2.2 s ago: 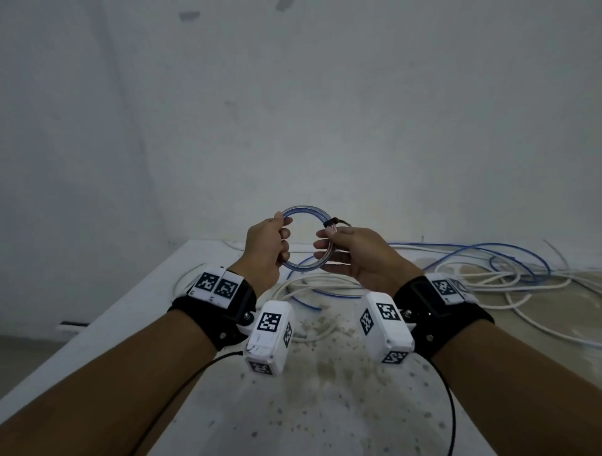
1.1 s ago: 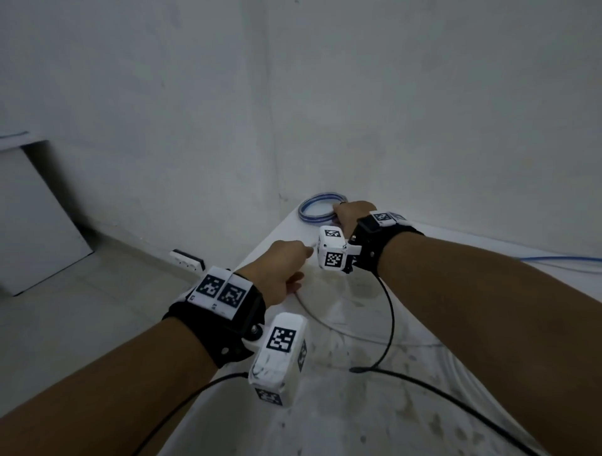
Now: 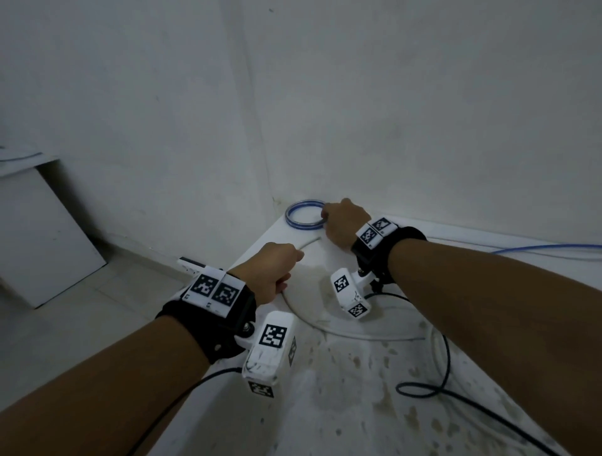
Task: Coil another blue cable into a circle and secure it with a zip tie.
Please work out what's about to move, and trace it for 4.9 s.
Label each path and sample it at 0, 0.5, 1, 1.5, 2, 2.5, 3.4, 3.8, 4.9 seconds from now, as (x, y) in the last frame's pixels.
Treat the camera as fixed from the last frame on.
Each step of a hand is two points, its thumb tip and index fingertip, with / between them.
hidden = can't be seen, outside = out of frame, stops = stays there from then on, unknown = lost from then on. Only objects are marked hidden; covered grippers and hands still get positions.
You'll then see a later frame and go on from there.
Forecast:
blue cable: (547, 246) (547, 246) (547, 246) (547, 246) outside outside hidden hidden hidden
left hand: (299, 254)/(294, 258) (301, 255)/(296, 260) (386, 274)/(390, 281) (576, 295)/(583, 306) (556, 259)/(537, 255) outside outside outside outside
right hand: (331, 220)/(328, 214) (383, 218)/(392, 222) (516, 257)/(533, 272) outside outside outside outside unknown

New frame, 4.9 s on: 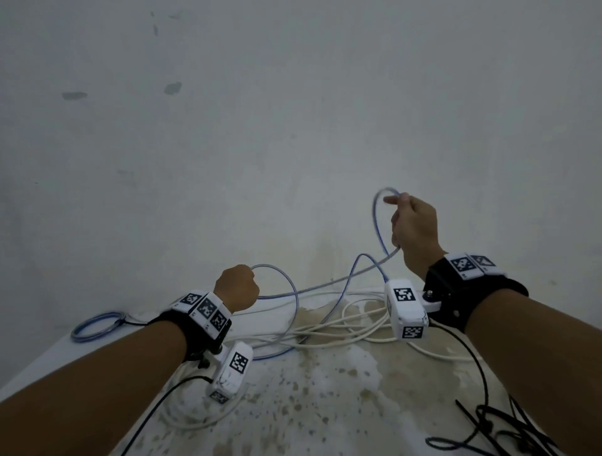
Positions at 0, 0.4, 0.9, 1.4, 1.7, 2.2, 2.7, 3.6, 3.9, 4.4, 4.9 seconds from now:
blue cable: (343, 278) (339, 286) (329, 288) (287, 299) (287, 292) (261, 308) (273, 294) (259, 310) (257, 314) (249, 315) (252, 316)
left hand: (246, 283)/(249, 281) (259, 285)/(267, 285) (282, 302)/(273, 337) (239, 306)/(244, 303) (231, 301)/(241, 302) (220, 284)/(235, 287) (240, 288)/(243, 290) (245, 281)/(252, 291) (252, 275)/(252, 288) (247, 279)/(246, 289) (246, 282)/(247, 293)
right hand: (405, 193)/(384, 202) (375, 222)/(365, 235) (355, 218)/(340, 230) (322, 271)/(308, 279) (326, 276)/(313, 269) (276, 265)/(265, 267) (288, 254)/(285, 276) (264, 277)/(255, 289) (259, 280)/(254, 293) (270, 284)/(262, 301) (266, 282)/(259, 296)

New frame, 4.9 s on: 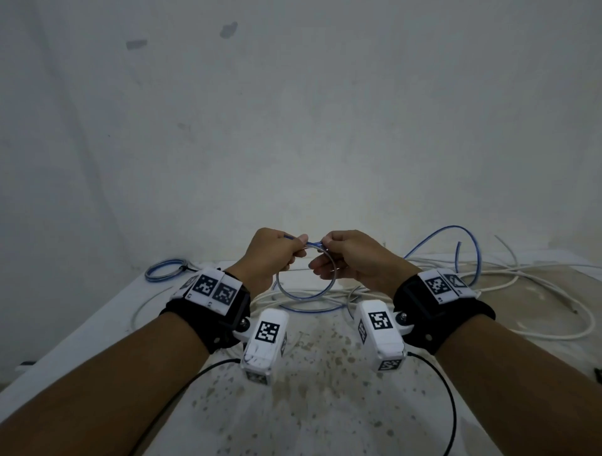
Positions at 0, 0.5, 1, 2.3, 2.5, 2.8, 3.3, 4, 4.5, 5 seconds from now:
blue cable: (307, 271) (303, 270) (319, 249) (409, 233) (401, 228) (373, 234) (316, 239) (307, 247) (307, 252) (299, 260)
left hand: (305, 235)/(305, 247) (303, 236)/(304, 244) (296, 219)/(290, 230) (372, 239)/(379, 241) (360, 254)/(365, 255) (348, 273)/(356, 274) (294, 233)/(307, 248) (292, 221)/(301, 229) (299, 226)/(308, 228) (304, 222)/(298, 245)
right hand: (325, 236)/(317, 250) (306, 236)/(314, 261) (325, 220)/(326, 238) (439, 218)/(432, 226) (435, 211)/(428, 218) (409, 209)/(401, 218) (347, 226)/(342, 237) (327, 236)/(324, 247) (328, 244)/(322, 250) (325, 221)/(310, 255)

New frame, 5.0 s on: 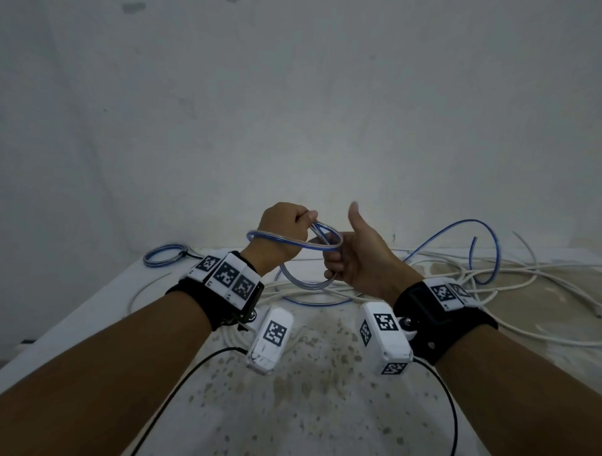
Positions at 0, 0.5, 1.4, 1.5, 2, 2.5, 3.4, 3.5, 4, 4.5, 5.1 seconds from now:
blue cable: (307, 252) (306, 251) (318, 265) (322, 248) (327, 220) (315, 228) (310, 261) (309, 259) (313, 262) (333, 282) (409, 314)
left hand: (313, 210)/(306, 235) (302, 205)/(301, 228) (316, 201)/(320, 220) (320, 208)/(317, 200) (300, 230)/(311, 233) (291, 201)/(303, 195) (317, 218)/(322, 228) (312, 213)/(320, 222) (311, 214)/(314, 226) (341, 240)/(331, 249) (409, 263)/(406, 273)
right hand: (337, 210)/(320, 246) (338, 234)/(325, 245) (327, 215)/(327, 229) (336, 210)/(333, 224) (363, 206)/(351, 216) (338, 214)/(331, 227) (321, 223)/(316, 246) (331, 211)/(311, 238) (331, 219)/(320, 240) (342, 238)/(341, 253) (422, 263)/(438, 276)

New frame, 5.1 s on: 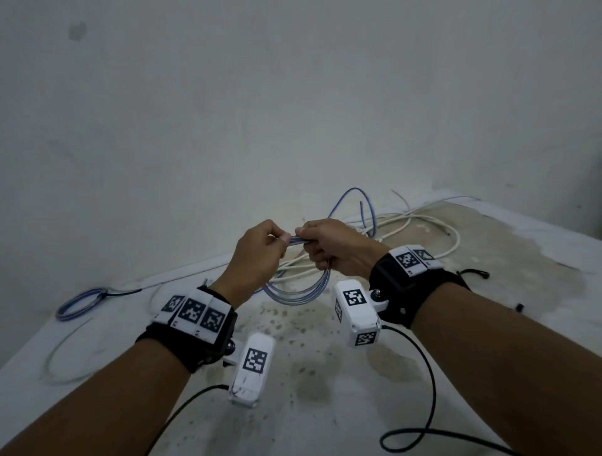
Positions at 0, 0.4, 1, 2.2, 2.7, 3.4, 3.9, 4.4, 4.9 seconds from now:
blue cable: (296, 274) (337, 282) (358, 292) (231, 280) (239, 279) (224, 276) (227, 282) (229, 286) (227, 281)
black zip tie: hidden hidden hidden (228, 253) (231, 246) (220, 240) (218, 256) (228, 257) (227, 254)
left hand: (286, 234)/(286, 242) (327, 244)/(326, 254) (352, 250)/(351, 262) (216, 248)/(218, 254) (222, 249)/(230, 245) (210, 247)/(217, 252) (213, 250)/(215, 262) (221, 252)/(229, 263) (222, 246)/(228, 259)
right hand: (297, 231)/(307, 237) (346, 235)/(343, 252) (476, 267)/(485, 274) (215, 237)/(223, 244) (218, 235)/(225, 244) (213, 225)/(214, 236) (211, 243)/(213, 243) (223, 246)/(229, 243) (222, 237)/(233, 245)

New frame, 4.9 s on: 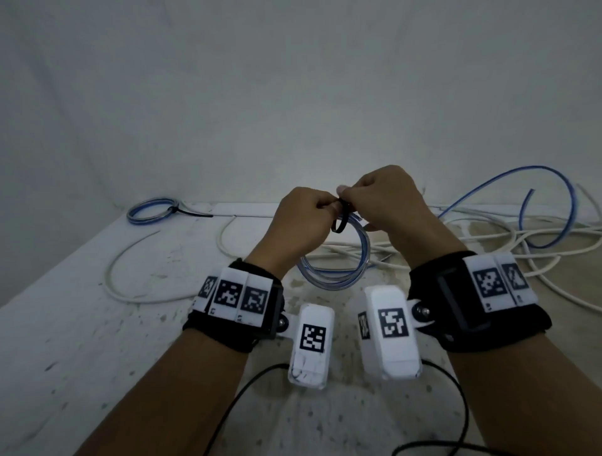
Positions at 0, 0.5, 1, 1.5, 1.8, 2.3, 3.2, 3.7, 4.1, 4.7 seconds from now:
blue cable: (334, 253) (348, 252) (356, 257) (351, 249) (356, 252) (354, 238) (353, 247) (352, 252) (353, 256) (354, 248)
black zip tie: (341, 214) (357, 203) (364, 194) (355, 183) (366, 185) (351, 188) (361, 181) (367, 183) (367, 186) (368, 179)
left hand: (338, 201)/(347, 223) (352, 199)/(357, 216) (350, 203)/(349, 223) (340, 198)/(350, 215) (353, 196)/(365, 212) (344, 184)/(362, 193) (352, 190)/(366, 207) (356, 199)/(368, 211) (359, 204)/(366, 219) (353, 195)/(368, 206)
right hand: (340, 187)/(349, 202) (351, 181)/(354, 198) (357, 165)/(361, 190) (348, 170)/(354, 192) (361, 173)/(366, 193) (362, 168)/(355, 196) (352, 178)/(352, 191) (358, 182)/(359, 197) (358, 186)/(361, 200) (362, 172)/(357, 190)

